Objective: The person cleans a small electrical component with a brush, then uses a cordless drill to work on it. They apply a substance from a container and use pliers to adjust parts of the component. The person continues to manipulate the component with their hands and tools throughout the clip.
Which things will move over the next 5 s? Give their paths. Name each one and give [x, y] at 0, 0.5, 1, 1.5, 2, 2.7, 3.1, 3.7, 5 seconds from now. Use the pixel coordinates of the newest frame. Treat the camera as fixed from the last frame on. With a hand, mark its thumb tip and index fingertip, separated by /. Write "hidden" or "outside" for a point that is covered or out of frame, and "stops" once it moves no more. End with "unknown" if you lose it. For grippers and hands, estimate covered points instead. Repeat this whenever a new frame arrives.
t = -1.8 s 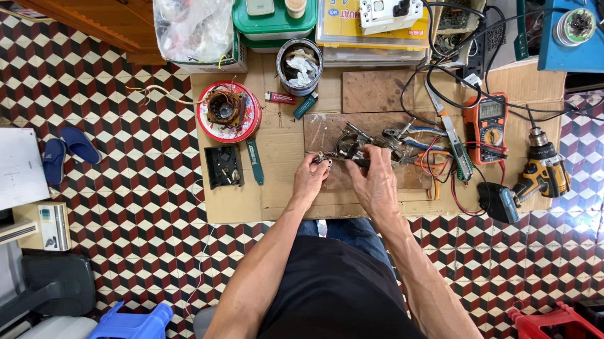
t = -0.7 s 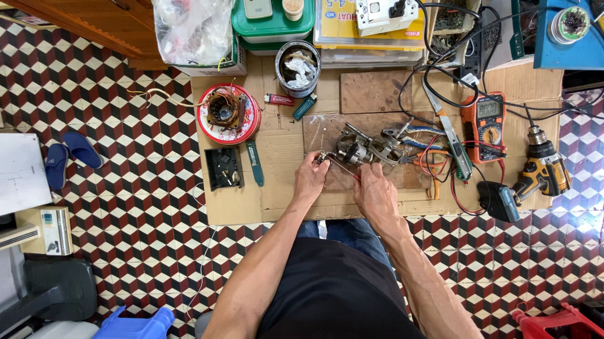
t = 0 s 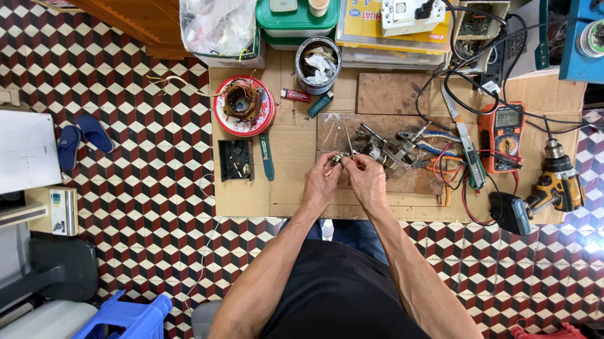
small brown and cream rotary switch: [336, 159] [339, 164] [328, 159] [327, 158] [334, 156] [266, 180] [300, 164] [374, 161] [434, 139]
screwdriver with red and black handle: [352, 154] [349, 161] [350, 160] [343, 166] [348, 157] [304, 142] [332, 156] [393, 159] [457, 138]
left hand: [339, 167]/[338, 155] [341, 169]/[338, 157] [331, 161]/[326, 154] [331, 161]/[325, 155] [334, 163]/[328, 152] [265, 183]/[266, 178] [297, 168]/[302, 160] [349, 154]/[369, 148] [407, 136]/[413, 131]
right hand: [346, 160]/[346, 168] [346, 166]/[352, 166] [346, 169]/[344, 165] [338, 168]/[339, 168] [342, 162]/[342, 167] [302, 144]/[304, 145] [321, 169]/[331, 158] [372, 175]/[388, 148] [436, 159]/[442, 126]

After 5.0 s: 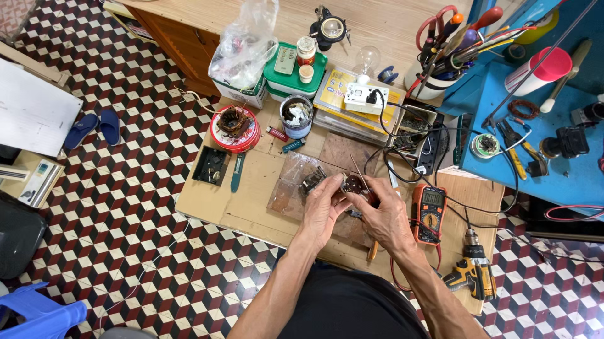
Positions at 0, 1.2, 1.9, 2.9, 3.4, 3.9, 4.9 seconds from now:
screwdriver with red and black handle: [366, 186] [368, 190] [367, 191] [367, 192] [373, 193] [372, 194] [373, 198]
left hand: [336, 178]/[343, 178] [341, 179]/[343, 174] [335, 178]/[339, 173] [341, 192]/[337, 174] [342, 188]/[344, 174] [341, 187]/[343, 180] [350, 187]/[350, 172]
right hand: [350, 197]/[359, 176] [354, 196]/[362, 173] [353, 196]/[363, 172] [354, 195]/[357, 182] [358, 198]/[364, 181] [360, 197]/[360, 183] [371, 191]/[360, 187]

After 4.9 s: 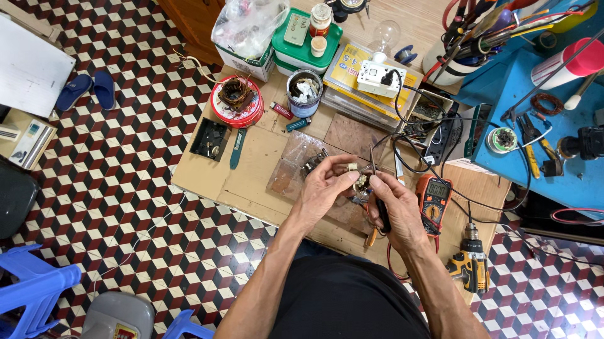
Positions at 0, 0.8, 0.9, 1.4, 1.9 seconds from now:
left hand: [354, 175]/[355, 159] [359, 192]/[350, 163] stops
right hand: [375, 180]/[364, 175] [369, 192]/[368, 170] [369, 193]/[369, 170] [364, 193]/[364, 172] [369, 190]/[367, 169]

